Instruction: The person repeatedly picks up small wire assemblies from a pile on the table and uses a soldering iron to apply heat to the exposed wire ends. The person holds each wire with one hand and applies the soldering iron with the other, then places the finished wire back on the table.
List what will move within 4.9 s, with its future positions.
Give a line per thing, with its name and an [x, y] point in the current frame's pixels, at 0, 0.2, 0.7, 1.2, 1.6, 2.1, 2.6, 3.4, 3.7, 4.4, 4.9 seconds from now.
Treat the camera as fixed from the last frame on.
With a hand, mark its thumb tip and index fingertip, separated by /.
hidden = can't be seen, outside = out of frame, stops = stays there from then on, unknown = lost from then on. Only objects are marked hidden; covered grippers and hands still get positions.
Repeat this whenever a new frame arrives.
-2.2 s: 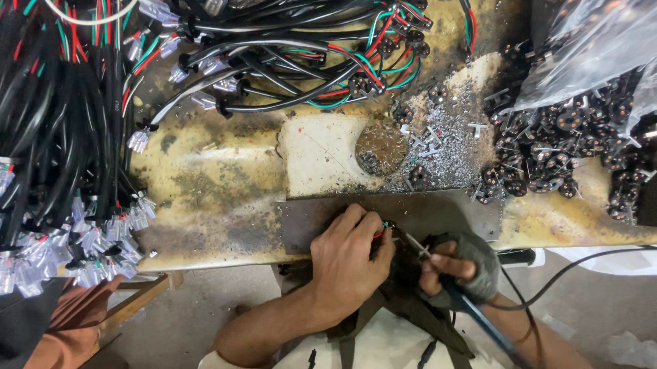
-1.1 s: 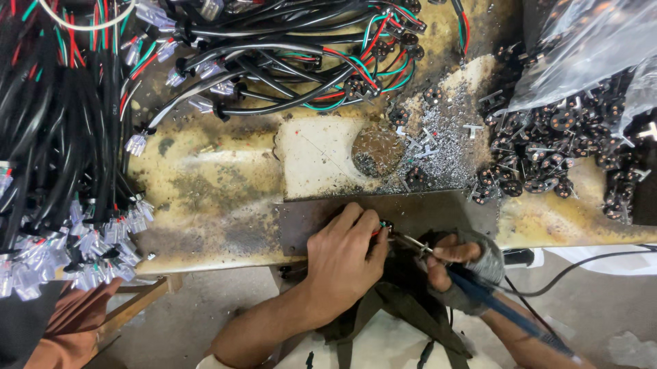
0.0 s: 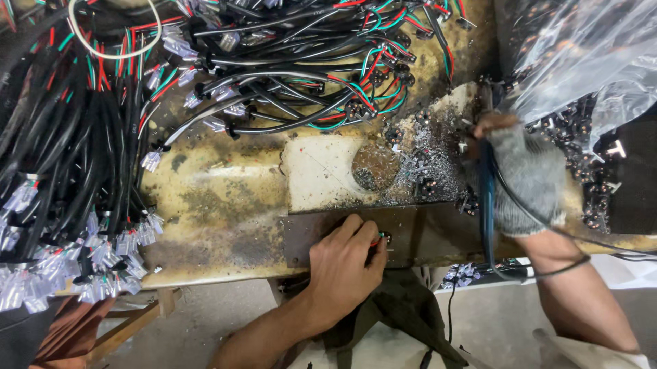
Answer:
blue-handled soldering iron: [487, 174] [456, 234] [460, 246] [436, 278] [474, 265] [430, 272] [428, 271] [457, 265] [450, 263] [442, 278] [442, 284]
black cable with coloured wires and clear plug: [376, 241] [371, 251] [371, 231] [378, 241] [379, 255] [342, 271] [270, 55] stops
black cable with coloured wires and clear plug: hidden hidden hidden hidden hidden hidden hidden [349, 279] [350, 284] [338, 237] [348, 265]
small round black switch part: [386, 238] [380, 247] [381, 226] [388, 236] [389, 251] [385, 254] hidden hidden hidden hidden hidden
small round black switch part: hidden [440, 207] [438, 205] [429, 235] [417, 236] [401, 237] [387, 238] [392, 242] [392, 242] [389, 248] [389, 248]
left hand: [384, 246]/[372, 246] [379, 252]/[367, 253] [379, 231]/[368, 234] [384, 244]/[374, 243] [387, 256]/[376, 255] [370, 263]/[349, 241] [127, 197]/[126, 194] [390, 267]/[383, 266] [374, 267]/[381, 257] [364, 210]/[356, 206] [381, 255]/[372, 251]
right hand: [478, 133]/[481, 131] [445, 209]/[450, 201] [449, 221]/[449, 210] [427, 251]/[420, 225] [422, 240]/[461, 219] [392, 248]/[421, 237] [386, 244]/[417, 234] [401, 253]/[423, 238] [402, 253]/[433, 232] [393, 255]/[404, 248] [405, 269]/[434, 244]

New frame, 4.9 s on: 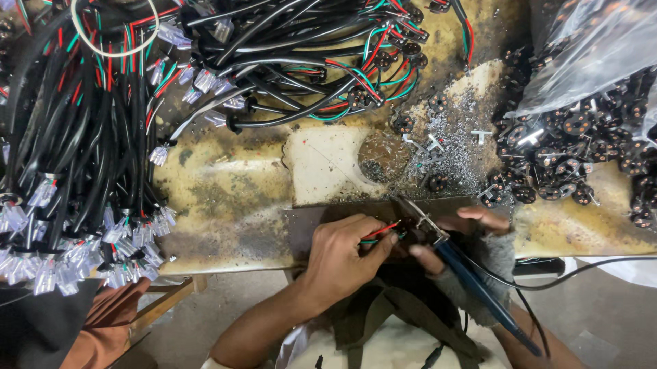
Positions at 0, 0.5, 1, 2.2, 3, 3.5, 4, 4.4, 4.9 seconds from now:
blue-handled soldering iron: [462, 269] [478, 300] [484, 298] [461, 240] [463, 258] [457, 255] [452, 265] [430, 265] [431, 268]
small round black switch part: [401, 232] [401, 232] [401, 232] [408, 219] [395, 218] [393, 221] stops
left hand: [392, 236]/[384, 232] [394, 235]/[384, 231] [396, 233]/[385, 234] [397, 240]/[386, 230] [387, 229]/[382, 223] [386, 226]/[380, 220] [380, 226]/[368, 228] [394, 242]/[394, 240] [378, 231]/[376, 222]
right hand: [421, 251]/[455, 225] [444, 262]/[458, 261] [438, 271]/[452, 264] [404, 229]/[435, 205] [407, 226]/[403, 217] [401, 227]/[412, 223] [397, 252]/[418, 238] [407, 249]/[417, 237] [401, 242]/[410, 244]

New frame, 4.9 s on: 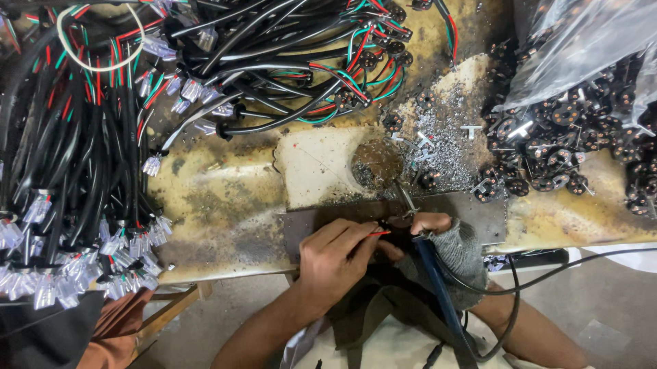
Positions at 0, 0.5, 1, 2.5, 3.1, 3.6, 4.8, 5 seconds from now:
blue-handled soldering iron: [431, 266] [429, 266] [455, 267] [490, 262] [646, 235] [537, 218] [453, 239] [481, 226]
black cable with coloured wires and clear plug: [354, 249] [353, 247] [356, 243] [361, 235] [361, 244] [363, 241] [355, 237] [357, 237]
right hand: [400, 241]/[409, 243] [407, 241]/[417, 233] [423, 247]/[446, 234] [430, 231]/[479, 214] [572, 185]/[634, 176] [499, 190]/[539, 176] [424, 215]/[442, 206] [436, 203]/[463, 191]

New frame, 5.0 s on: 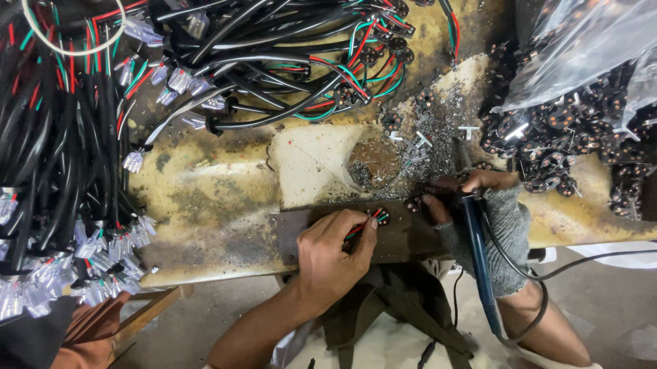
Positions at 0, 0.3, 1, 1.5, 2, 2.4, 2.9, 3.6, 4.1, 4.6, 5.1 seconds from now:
blue-handled soldering iron: [474, 225] [448, 252] [419, 264] [427, 259] [444, 306] [457, 297] [457, 295] [462, 296] [460, 295] [473, 292] [484, 207]
black cable with coloured wires and clear plug: [351, 236] [352, 234] [355, 244] [356, 236] [358, 236] [364, 235] [364, 235] [364, 234] stops
left hand: [372, 221]/[364, 223] [374, 219]/[364, 222] [374, 231]/[370, 230] [374, 234]/[370, 227] [380, 234]/[369, 232] [380, 235]/[371, 228] [386, 230]/[371, 226] [385, 228]/[372, 227] stops
right hand: [429, 202]/[458, 191] [441, 222]/[430, 204] [393, 235]/[380, 243] [401, 250]/[409, 230] [413, 266]/[412, 268] [428, 266]/[433, 269] [425, 268]/[439, 263] [424, 262]/[438, 259] [427, 265]/[439, 262] [429, 260]/[441, 252] [457, 181]/[490, 166]

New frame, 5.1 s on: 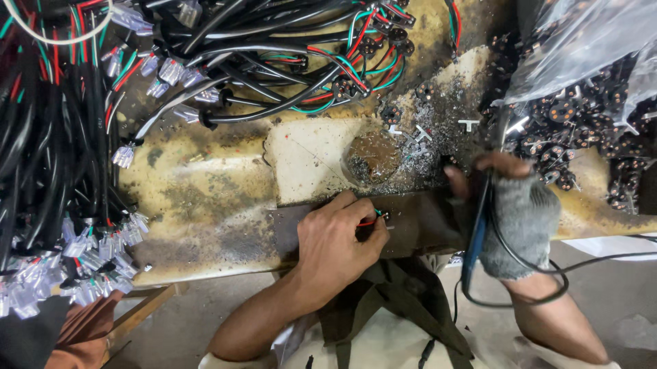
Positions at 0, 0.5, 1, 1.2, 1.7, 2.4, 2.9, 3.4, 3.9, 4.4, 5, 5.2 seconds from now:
blue-handled soldering iron: [483, 203] [487, 214] [481, 199] [475, 210] [464, 238] [452, 242] [435, 238] [433, 240] [432, 240] [447, 254] [451, 253] [456, 246]
black cable with coloured wires and clear plug: [359, 227] [353, 230] [348, 232] [348, 232] [351, 232] [354, 232] [292, 252] [238, 99] [242, 52] stops
black cable with coloured wires and clear plug: hidden hidden hidden hidden hidden hidden hidden hidden hidden outside [348, 268] [345, 254]
small round black switch part: [384, 215] [378, 217] [371, 217] [371, 218] [375, 218] [380, 219] [367, 218] [339, 82] [348, 89] stops
small round black switch part: hidden hidden hidden [440, 174] [418, 212] [398, 214] [386, 211] stops
left hand: [382, 221]/[367, 223] [374, 225]/[361, 226] [367, 225]/[354, 229] [368, 225]/[354, 229] [369, 226]/[355, 228] [372, 225]/[358, 227] [334, 247]/[325, 234] [139, 144]/[128, 135] [139, 102]/[87, 80] [36, 209]/[26, 203] [386, 260]/[376, 255] [375, 237]/[379, 225]
right hand: [456, 177]/[489, 162] [446, 175]/[493, 166] [441, 176]/[488, 161] [439, 184]/[475, 173] [425, 225]/[449, 210] [398, 221]/[436, 204] [385, 214]/[414, 203] [384, 209]/[427, 200] [388, 208]/[428, 192] [406, 231]/[418, 210] [403, 235]/[424, 224] [398, 224]/[396, 218]

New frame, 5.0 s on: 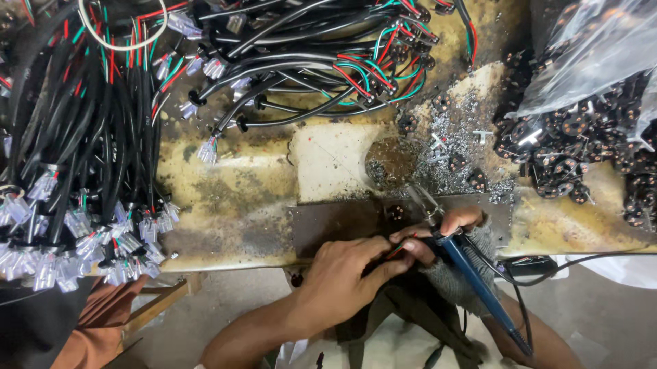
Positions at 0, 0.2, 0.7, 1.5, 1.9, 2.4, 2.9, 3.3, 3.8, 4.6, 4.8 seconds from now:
blue-handled soldering iron: [462, 261] [467, 256] [456, 255] [467, 259] [435, 266] [432, 267] [431, 270] [444, 304] [445, 309] [461, 308] [446, 316]
black cable with coloured wires and clear plug: [359, 269] [357, 254] [357, 252] [362, 253] [356, 201] [325, 230] [344, 250] [357, 244] [358, 247] [364, 245] [364, 245]
small round black switch part: [395, 213] [395, 213] [395, 213] [395, 213] [386, 221] [369, 224] [382, 231] stops
left hand: [397, 262]/[387, 258] [387, 239]/[391, 227] [384, 236]/[380, 231] [391, 235]/[385, 229] [375, 187]/[366, 186] [352, 214]/[346, 213] [371, 232]/[367, 225] [377, 235]/[372, 230] [380, 239]/[374, 232] stops
right hand: [414, 242]/[435, 232] [410, 232]/[408, 225] [399, 239]/[398, 233] [408, 232]/[445, 216] [402, 242]/[413, 241] [402, 243]/[399, 236] [398, 258]/[400, 242] [415, 270]/[413, 278] [414, 276]/[419, 275] [443, 273]/[448, 274] [426, 283]/[429, 279]

